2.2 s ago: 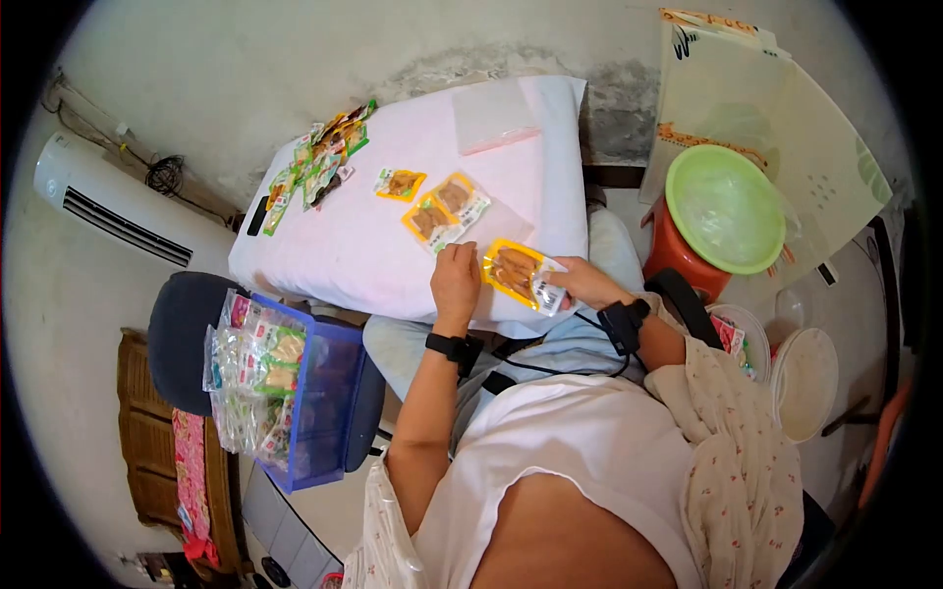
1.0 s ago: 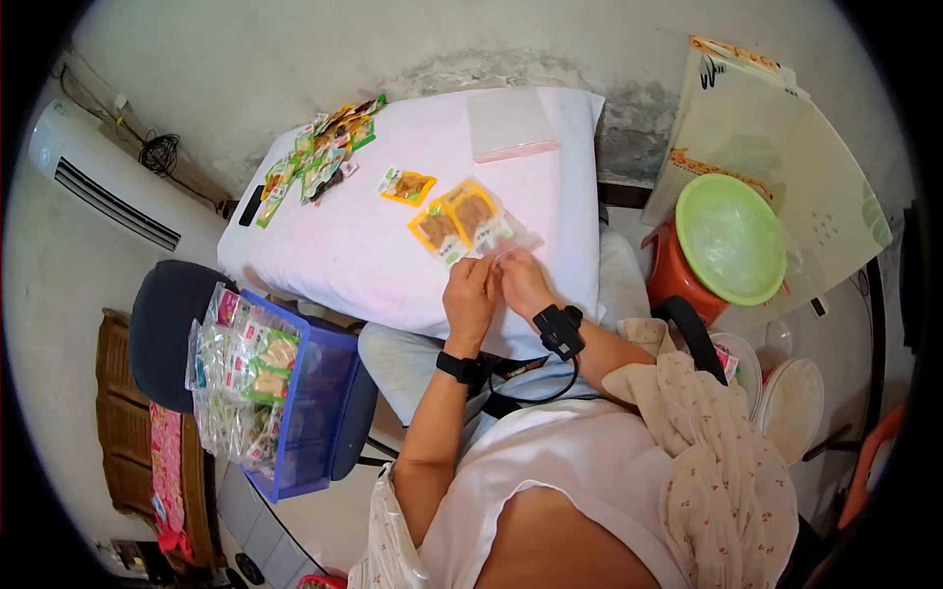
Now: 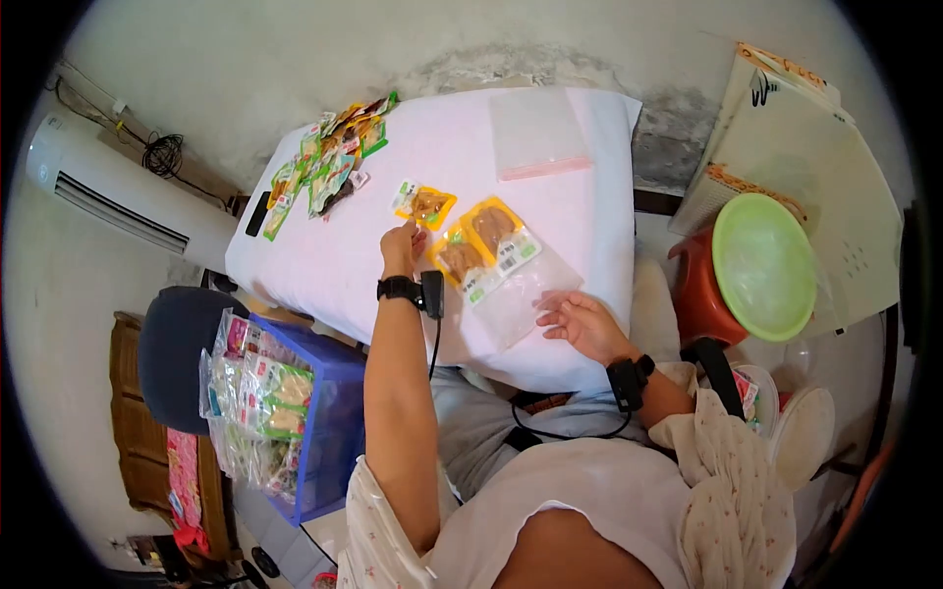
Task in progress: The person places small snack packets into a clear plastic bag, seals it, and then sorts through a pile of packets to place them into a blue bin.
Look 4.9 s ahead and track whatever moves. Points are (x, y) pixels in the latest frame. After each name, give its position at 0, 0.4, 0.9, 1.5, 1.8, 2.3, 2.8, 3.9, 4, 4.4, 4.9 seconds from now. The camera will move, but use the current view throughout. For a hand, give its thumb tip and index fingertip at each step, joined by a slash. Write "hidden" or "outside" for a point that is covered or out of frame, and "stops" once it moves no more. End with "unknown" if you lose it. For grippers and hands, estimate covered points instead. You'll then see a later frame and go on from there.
clear plastic zip bag: (508, 275) (508, 275) (508, 275) (509, 284) (501, 281) (493, 276) (488, 277) (501, 288) (501, 292) (510, 288) (531, 303)
yellow snack packet: (501, 234) (501, 234) (501, 234) (501, 234) (501, 234) (501, 234) (501, 234) (509, 258) (516, 268) (528, 271) (543, 274)
yellow snack packet: (424, 203) (424, 197) (555, 313) (569, 340) (526, 307) (480, 279) (461, 265) (468, 299) (474, 315) (485, 315) (498, 315)
left hand: (411, 212)/(415, 221) (415, 203)/(417, 209) (514, 318)/(523, 311) (506, 336)/(504, 330) (505, 334)/(505, 331) (502, 336)/(501, 332) (498, 334)/(498, 331) (462, 337)/(463, 333) (444, 327)/(445, 323) (410, 264)/(412, 258) (473, 331)/(476, 325)
right hand: (563, 302)/(545, 295) (569, 297)/(549, 305) (606, 302)/(571, 308) (593, 330)/(583, 319) (551, 309)/(541, 291) (503, 281)/(496, 257) (490, 276)/(489, 238) (577, 291)/(576, 287) (577, 281)/(578, 275) (559, 198)/(557, 204) (599, 277)/(597, 279)

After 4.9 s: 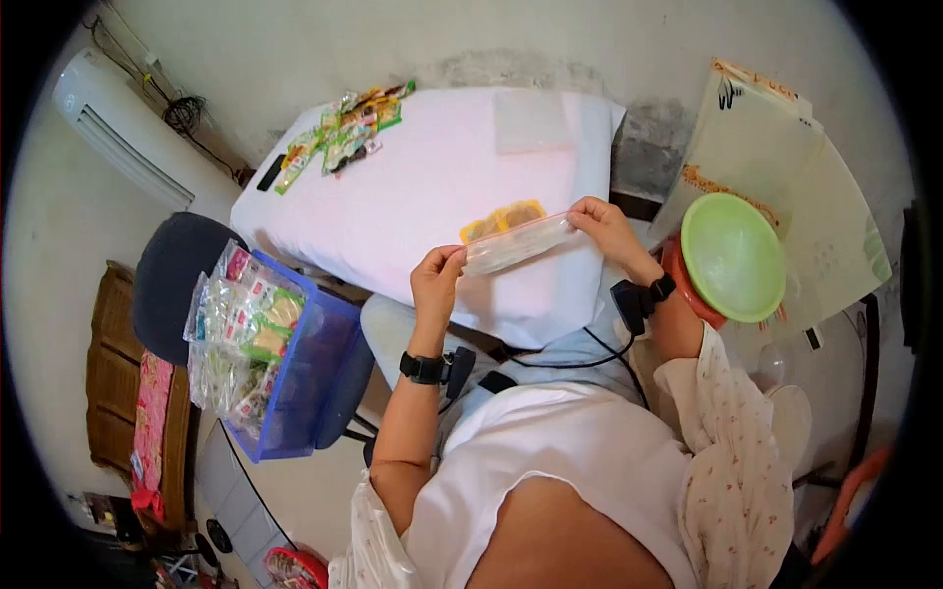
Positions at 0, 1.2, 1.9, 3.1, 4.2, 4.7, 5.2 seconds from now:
left hand: (461, 247)/(463, 245) (475, 259)/(473, 255) (477, 261)/(477, 258) (478, 265)/(475, 265) (485, 265)/(485, 259) (478, 267)/(479, 261) (478, 265)/(479, 261)
right hand: (569, 212)/(568, 217) (486, 255)/(489, 249) (487, 258)/(492, 253) (489, 262)/(493, 257) (515, 255)/(520, 252) (574, 237)/(573, 235) (574, 233)/(574, 233)

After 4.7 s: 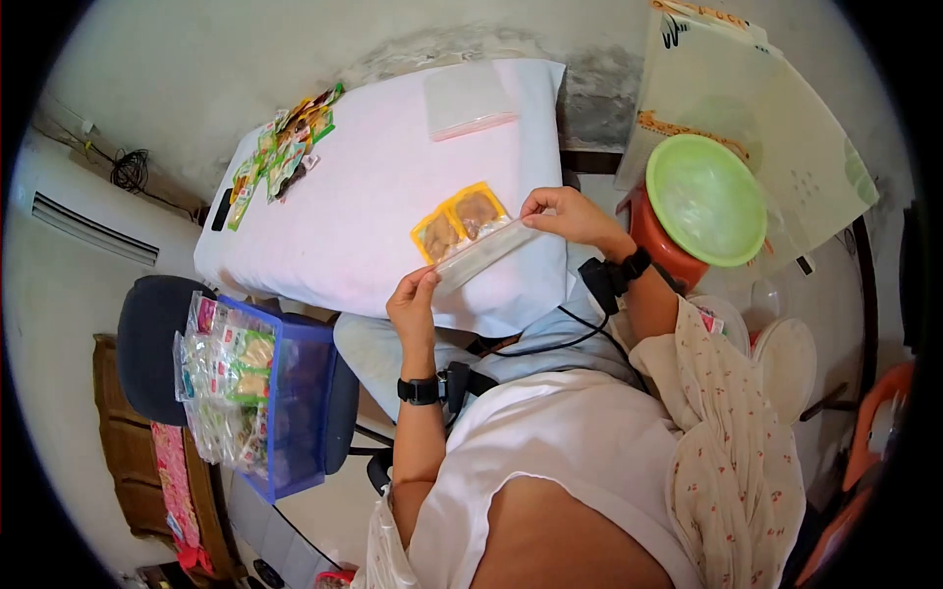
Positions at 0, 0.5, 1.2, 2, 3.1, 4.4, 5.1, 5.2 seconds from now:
clear plastic zip bag: (471, 239) (473, 238) (473, 219) (473, 221) (475, 220) (474, 220) (471, 234) (470, 234)
yellow snack packet: (479, 211) (482, 210) (488, 194) (490, 195) (488, 200) (486, 203) (482, 210) (481, 210)
left hand: (430, 270)/(431, 263) (430, 269)/(431, 263) (506, 219)/(501, 214) (510, 230)/(503, 223) (497, 233)/(490, 231) (494, 233)/(490, 228) (464, 255)/(461, 253) (462, 257)/(458, 255)

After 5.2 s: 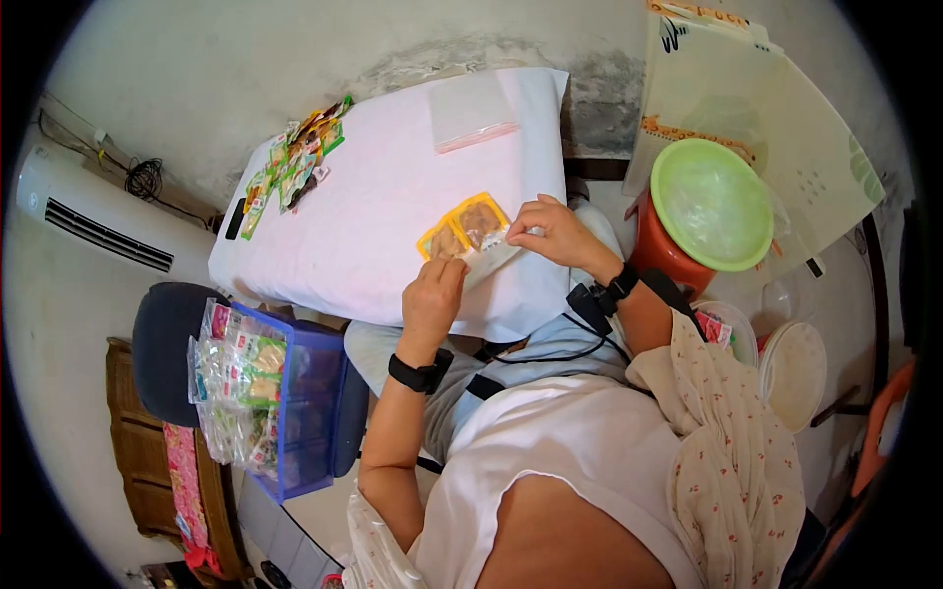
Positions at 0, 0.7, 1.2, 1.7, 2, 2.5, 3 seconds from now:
left hand: (464, 267)/(459, 265) (445, 279)/(441, 278) (454, 271)/(449, 268) (454, 272)/(450, 270) (454, 271)/(451, 268) (465, 263)/(461, 260) (480, 288)/(477, 284)
right hand: (514, 239)/(517, 238) (485, 255)/(485, 248) (473, 264)/(474, 259) (471, 264)/(473, 260) (471, 262)/(473, 260) (482, 255)/(482, 251) (530, 256)/(533, 255)

